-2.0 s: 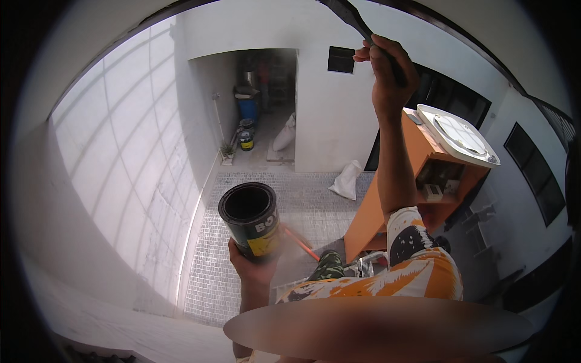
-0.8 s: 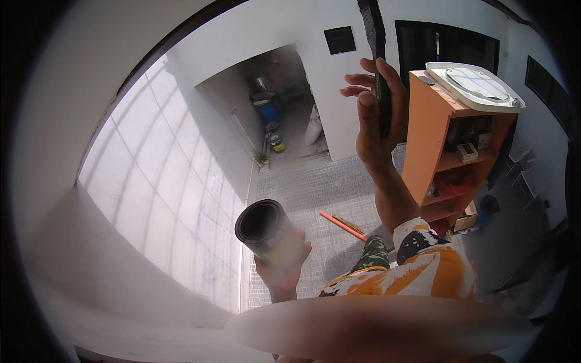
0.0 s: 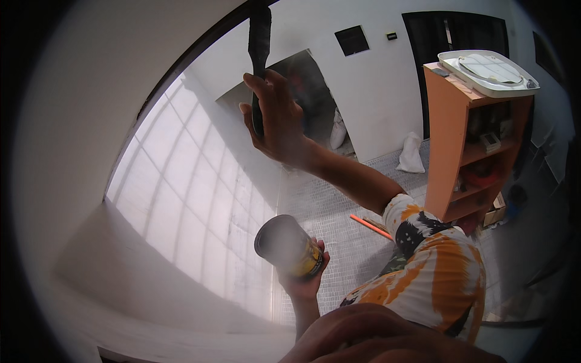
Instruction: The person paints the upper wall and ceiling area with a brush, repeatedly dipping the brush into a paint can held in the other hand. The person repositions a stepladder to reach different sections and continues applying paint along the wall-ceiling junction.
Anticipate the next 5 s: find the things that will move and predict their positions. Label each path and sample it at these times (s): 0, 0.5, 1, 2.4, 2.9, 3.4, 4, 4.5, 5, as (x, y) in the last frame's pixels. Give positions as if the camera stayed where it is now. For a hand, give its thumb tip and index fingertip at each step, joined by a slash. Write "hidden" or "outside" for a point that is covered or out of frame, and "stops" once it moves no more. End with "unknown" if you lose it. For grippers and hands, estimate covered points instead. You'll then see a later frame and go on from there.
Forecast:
dark green-handled paintbrush: (259, 65) (294, 39) (238, 69) (211, 108) (265, 47) (279, 42) (295, 37) (304, 38) (311, 37)
left hand: (278, 257)/(300, 239) (281, 255)/(299, 239) (275, 260)/(297, 240) (278, 263)/(300, 243) (289, 258)/(303, 238) stops
right hand: (246, 101)/(253, 70) (271, 63)/(281, 35) (233, 105)/(225, 78) (216, 135)/(206, 115) (277, 47)/(270, 39) (299, 39)/(290, 31) (312, 33)/(306, 27) (319, 38)/(313, 30) (320, 37)/(314, 30)

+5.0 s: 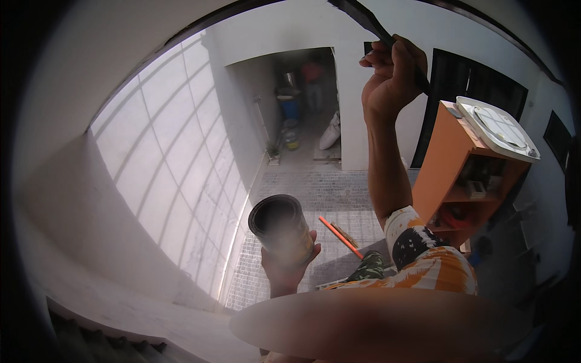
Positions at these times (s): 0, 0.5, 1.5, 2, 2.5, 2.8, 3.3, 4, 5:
black and yellow paint can: (281, 229) (283, 230) (287, 227) (285, 227) (281, 227) (287, 224) (293, 228) (298, 225) (274, 244)
dark green-handled paintbrush: (385, 37) (381, 39) (400, 25) (448, 48) (443, 35) (450, 62) (302, 167) (307, 182) (231, 269)
left hand: (275, 240)/(294, 224) (272, 238)/(296, 225) (271, 237)/(298, 223) (275, 237)/(298, 223) (273, 238)/(294, 223) (269, 236)/(296, 222) (283, 242)/(289, 224) (273, 234)/(291, 219) (260, 242)/(280, 228)
right hand: (394, 42)/(389, 34) (393, 45)/(389, 35) (414, 36)/(405, 25) (451, 55)/(443, 44) (450, 47)/(443, 36) (476, 77)/(460, 66) (303, 126)/(304, 141) (298, 168)/(299, 169) (375, 183)/(379, 176)

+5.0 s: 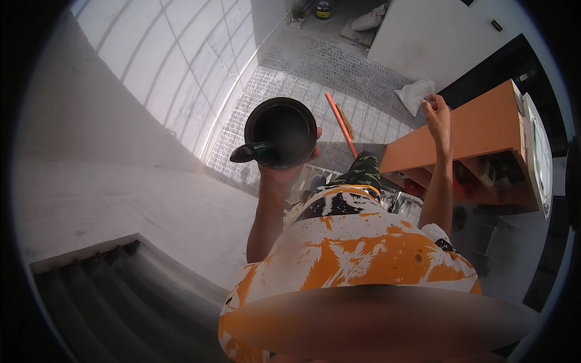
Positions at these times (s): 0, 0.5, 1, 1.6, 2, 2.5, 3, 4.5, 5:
black and yellow paint can: (281, 133) (237, 146) (248, 134) (279, 119) (284, 97) (291, 82) (296, 105) (298, 117) (285, 141)
left hand: (262, 126)/(293, 113) (222, 149)/(241, 128) (236, 137)/(256, 122) (248, 126)/(272, 109) (260, 101)/(279, 88) (271, 86)/(287, 77) (281, 107)/(298, 101) (294, 108)/(310, 111) (284, 131)/(294, 139)
right hand: (421, 107)/(426, 101) (410, 211)/(420, 202) (412, 208)/(416, 204) (416, 215)/(421, 210) (417, 217)/(422, 212) (417, 223)/(422, 217) (425, 224)/(428, 218) unknown

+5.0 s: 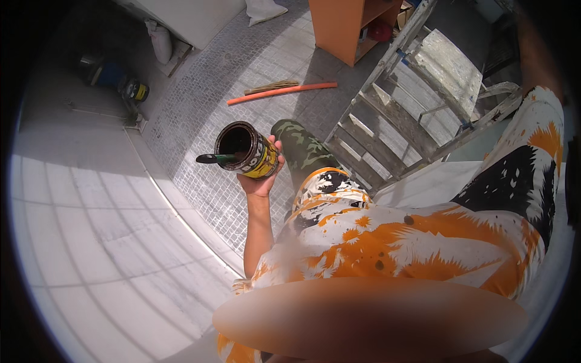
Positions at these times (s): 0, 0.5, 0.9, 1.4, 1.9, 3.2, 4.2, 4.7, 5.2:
black and yellow paint can: (247, 151) (275, 96) (385, 40) (457, 41) (461, 61) (471, 67) stops
paint-splattered aluminium stepladder: (431, 91) (431, 91) (431, 91) (431, 91) (431, 91) (438, 59) (449, 78) (447, 81) (448, 67)
left hand: (235, 149)/(258, 134) (265, 94)/(297, 93) (376, 44)/(399, 63) (416, 49)/(417, 71) outside unknown

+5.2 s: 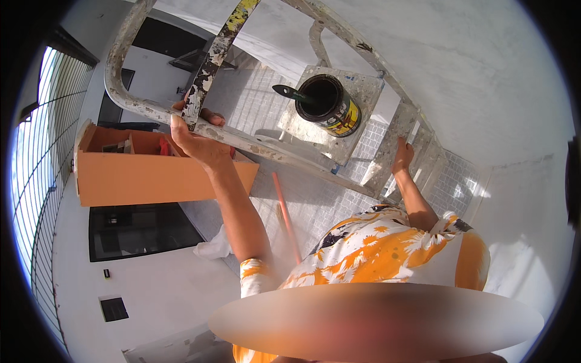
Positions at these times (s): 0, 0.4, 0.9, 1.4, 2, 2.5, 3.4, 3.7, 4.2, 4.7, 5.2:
black and yellow paint can: (328, 105) (328, 105) (328, 105) (328, 105) (328, 105) (328, 105) (355, 114) (345, 114) (175, 114) hidden hidden
paint-splattered aluminium stepladder: (331, 127) (338, 134) (342, 142) (341, 146) (218, 53) stops
left hand: (170, 121)/(185, 101) (167, 116)/(184, 99) (162, 107)/(177, 93) (168, 108)/(184, 94) (168, 125)/(187, 108) (204, 143)/(210, 133) (344, 128)/(369, 116) (344, 120)/(365, 100) (273, 106)/(307, 98) (42, 145)/(65, 102) (53, 196)/(54, 146)
right hand: (400, 137)/(398, 147) (396, 133)/(396, 141) (387, 132)/(388, 139) (388, 132)/(392, 140) (387, 71)/(399, 74) outside outside outside outside (198, 22)/(221, 15) (197, 21)/(226, 15)

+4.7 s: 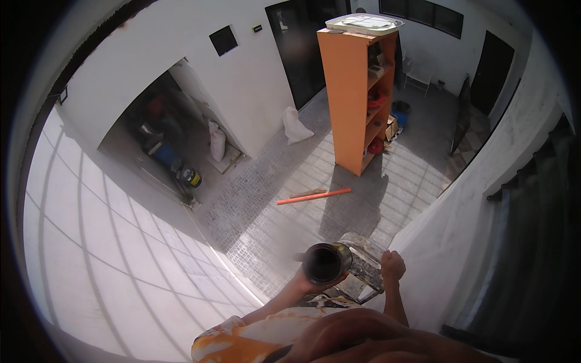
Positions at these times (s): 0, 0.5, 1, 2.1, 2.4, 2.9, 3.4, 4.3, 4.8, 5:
black and yellow paint can: (327, 263) (316, 250) (300, 247) (290, 249) (291, 243) (286, 251) (273, 266) (262, 274) (259, 270) (256, 275)
left hand: (326, 252)/(340, 251) (314, 239)/(330, 240) (297, 237)/(314, 238) (300, 252)/(307, 244) (302, 249)/(310, 244) (292, 248)/(305, 246) (282, 264)/(293, 259) (250, 273)/(287, 273) (248, 270)/(276, 261) (254, 270)/(276, 264)
right hand: (388, 251)/(389, 259) (389, 251)/(390, 259) (391, 250)/(392, 258) (389, 252)/(391, 261) (389, 255)/(390, 263) (388, 253)/(388, 259) (325, 265)/(327, 232) (282, 286)/(263, 251) (290, 283)/(269, 253) (281, 267)/(257, 236)

